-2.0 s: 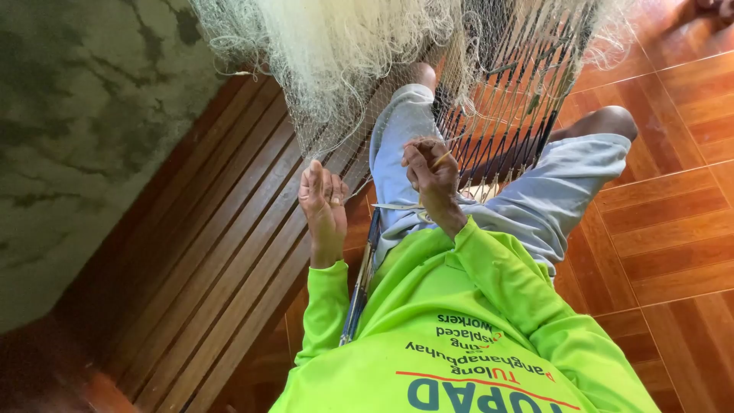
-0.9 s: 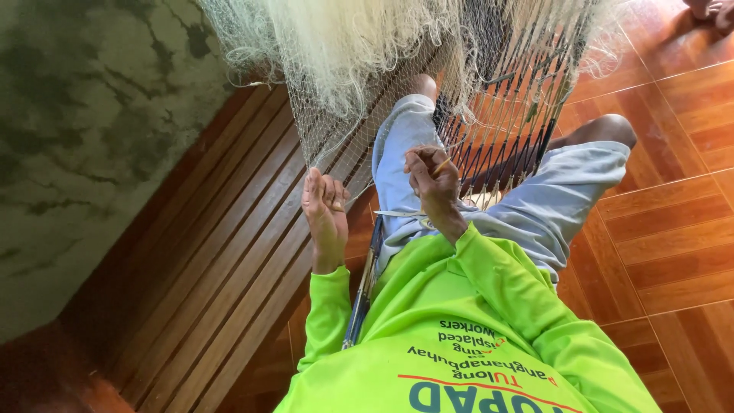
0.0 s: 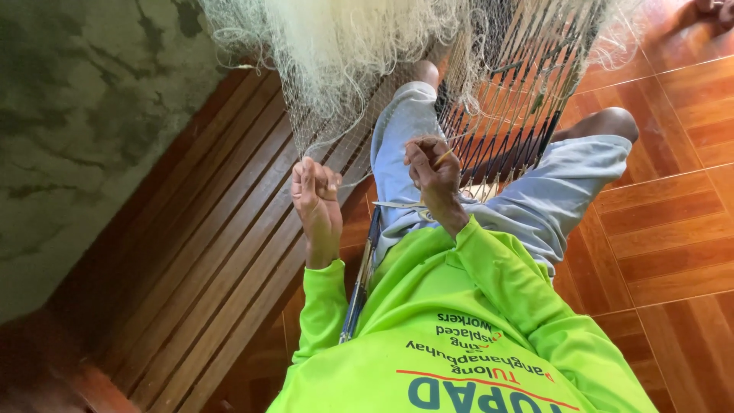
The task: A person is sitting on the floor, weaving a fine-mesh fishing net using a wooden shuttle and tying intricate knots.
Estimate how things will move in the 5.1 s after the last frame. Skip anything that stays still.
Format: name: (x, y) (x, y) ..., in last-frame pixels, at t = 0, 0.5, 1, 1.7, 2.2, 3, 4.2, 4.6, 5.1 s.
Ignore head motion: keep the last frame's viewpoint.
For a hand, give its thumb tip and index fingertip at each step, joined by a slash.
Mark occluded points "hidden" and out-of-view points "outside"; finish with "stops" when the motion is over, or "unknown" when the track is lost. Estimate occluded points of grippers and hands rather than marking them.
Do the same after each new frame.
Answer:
white fine-mesh fishing net: (338, 52) (347, 67) (353, 57) (354, 57) (355, 57) (343, 60) (353, 63) (355, 64) (352, 70)
wooden netting shuttle: (442, 157) (400, 155) (401, 149) (413, 179) (406, 187) (407, 229) (434, 225) (452, 201) hidden
left hand: (301, 160)/(309, 181) (314, 160)/(325, 183) (327, 159)/(335, 180) (321, 154)/(337, 156) (337, 152)/(345, 161) (320, 154)/(336, 163) (386, 183)/(347, 176) (392, 196)/(353, 177) (393, 206)/(354, 181)
right hand: (411, 144)/(412, 145) (421, 138)/(414, 140) (417, 142)/(401, 144) (373, 179)/(374, 176) (371, 184)/(369, 178) (377, 219)/(375, 218) (419, 220)/(406, 217) (441, 193)/(431, 184) (432, 216)/(425, 200)

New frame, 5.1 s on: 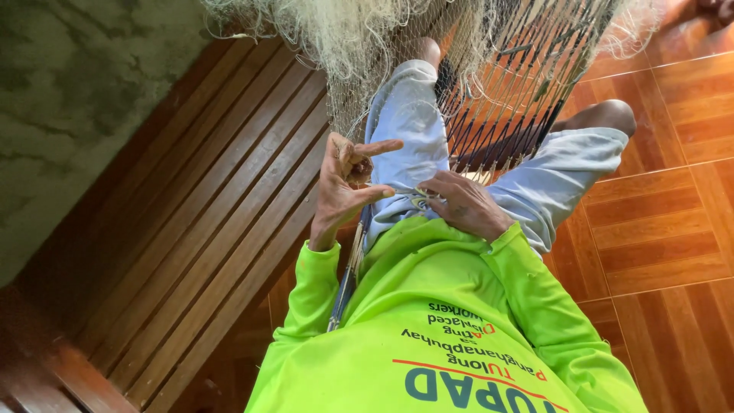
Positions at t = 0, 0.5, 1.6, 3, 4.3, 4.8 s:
white fine-mesh fishing net: (361, 40) (354, 41) (350, 39) (340, 42) (344, 34) (338, 38)
left hand: (397, 191)/(356, 163) (393, 193)/(353, 163) (402, 213)/(359, 174) (335, 156)/(328, 157) (318, 148)/(321, 153) (312, 147)/(316, 149)
right hand: (431, 203)/(424, 187) (432, 198)/(426, 173) (422, 201)/(427, 174) (424, 195)/(423, 172) (414, 210)/(413, 214) (416, 204)/(428, 212)

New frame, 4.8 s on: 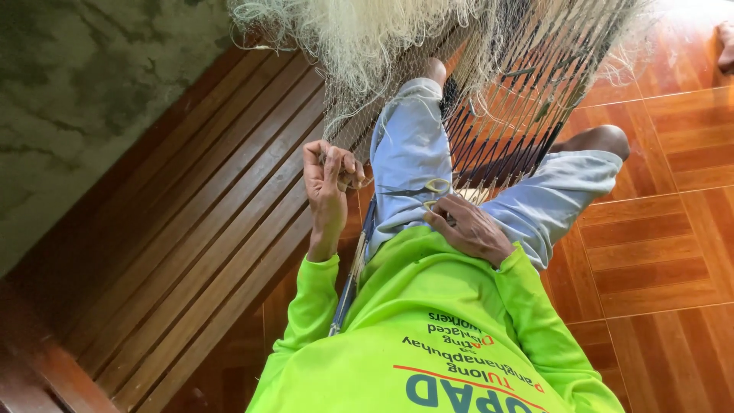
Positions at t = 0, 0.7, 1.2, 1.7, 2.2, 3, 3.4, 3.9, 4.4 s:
white fine-mesh fishing net: (361, 46) (375, 32) (380, 30) (375, 31) (376, 17) (361, 25) (370, 16) (386, 16) (398, 22)
wooden netting shuttle: hidden (435, 199) (433, 144) (446, 157) (460, 156) (464, 158) (460, 151) (460, 157) (457, 132)
left hand: (329, 150)/(332, 152) (346, 151)/(347, 152) (301, 140)/(307, 136) (298, 142)/(308, 138) (270, 143)/(279, 141) (247, 149)/(266, 150) (275, 142)/(293, 148) (346, 142)/(348, 156) (389, 163)/(395, 138)
right hand: (427, 211)/(437, 220) (420, 164)/(402, 158) (449, 120)/(437, 122) (465, 138)/(456, 138) (484, 140)/(475, 141) (491, 144)/(482, 144) (475, 145)/(468, 148) (478, 141)/(469, 138) (477, 128)/(463, 128)

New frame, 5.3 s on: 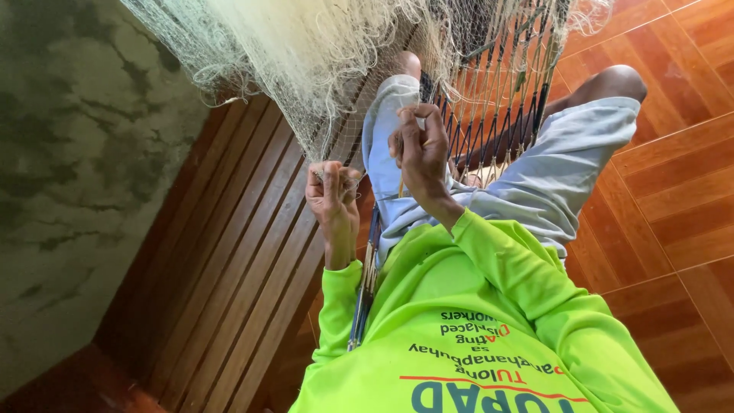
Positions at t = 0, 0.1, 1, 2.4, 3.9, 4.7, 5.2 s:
white fine-mesh fishing net: (315, 55) (311, 54) (307, 41) (281, 54) outside (306, 42) (292, 53)
wooden netting shuttle: (403, 174) (400, 180) (397, 201) (393, 167) (584, 118) (470, 140) (457, 153)
left hand: (326, 165)/(336, 166) (319, 166)/(329, 166) (255, 186)/(259, 176) (297, 201)/(239, 183) (420, 23)/(426, 20) (301, 103)/(317, 97) (333, 136)/(338, 135)
right hand: (409, 114)/(402, 114) (407, 123)/(400, 120) (388, 192)/(390, 188) (412, 170)/(400, 169) (543, 90)/(538, 89) (436, 121)/(430, 115) (419, 141)/(416, 136)

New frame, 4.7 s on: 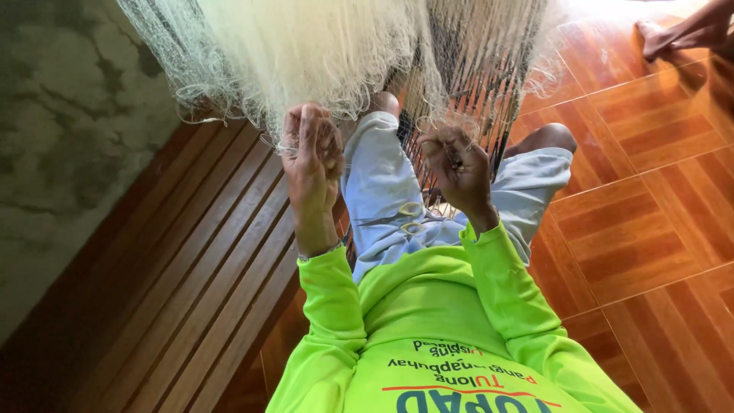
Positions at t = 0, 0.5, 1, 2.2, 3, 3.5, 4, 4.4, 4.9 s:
white fine-mesh fishing net: (315, 57) (300, 66) (317, 56) (302, 66) (293, 65) (288, 89) (320, 74) (314, 72) (312, 64)
wooden netting shuttle: (456, 163) (445, 173) (432, 180) (441, 185) (442, 190) (411, 218) (434, 206) (440, 195) (440, 188)
left hand: (306, 112)/(321, 109) (332, 147)/(336, 147) (304, 153)/(321, 157) (255, 155)/(280, 162) (199, 180)/(227, 168) (144, 214)/(163, 189) (149, 202)/(163, 173) (171, 188)/(190, 160) (201, 173)/(217, 149)
right hand: (426, 143)/(421, 138) (410, 160)/(407, 155) (398, 175)/(394, 173) (407, 193)/(408, 192) (414, 201)/(415, 198) (379, 226)/(381, 225) (402, 213)/(401, 214) (408, 198)/(405, 201) (410, 190)/(410, 193)

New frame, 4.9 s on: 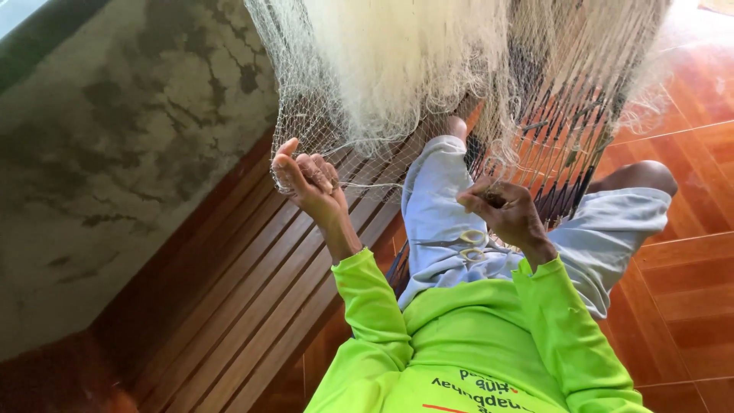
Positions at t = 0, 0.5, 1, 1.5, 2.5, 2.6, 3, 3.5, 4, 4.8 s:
white fine-mesh fishing net: (384, 71) (383, 57) (379, 59) (376, 61) (378, 58) (378, 56) (377, 59) (389, 79) (383, 76) (379, 44)
yellow-handled scissors: (458, 243) (458, 243) (458, 243) (458, 243) (458, 243) (458, 243) (458, 243) (458, 243) (465, 234) (506, 216)
left hand: (276, 162)/(292, 142) (334, 133)/(357, 118) (406, 145)/(406, 158) (431, 147)/(423, 167) (474, 165)/(461, 165) (477, 163)/(463, 160) (471, 156)/(463, 156) (465, 152)/(453, 159) (456, 154)/(447, 163) (453, 153)/(443, 163)
right hand: (464, 199)/(464, 201) (518, 167)/(505, 168) (518, 160)/(510, 164) (523, 159)/(517, 167) (529, 158)/(526, 167) (529, 158)/(526, 167) (517, 173)/(510, 175) (485, 218)/(494, 216) (471, 247)/(467, 229) (515, 243)/(500, 213)

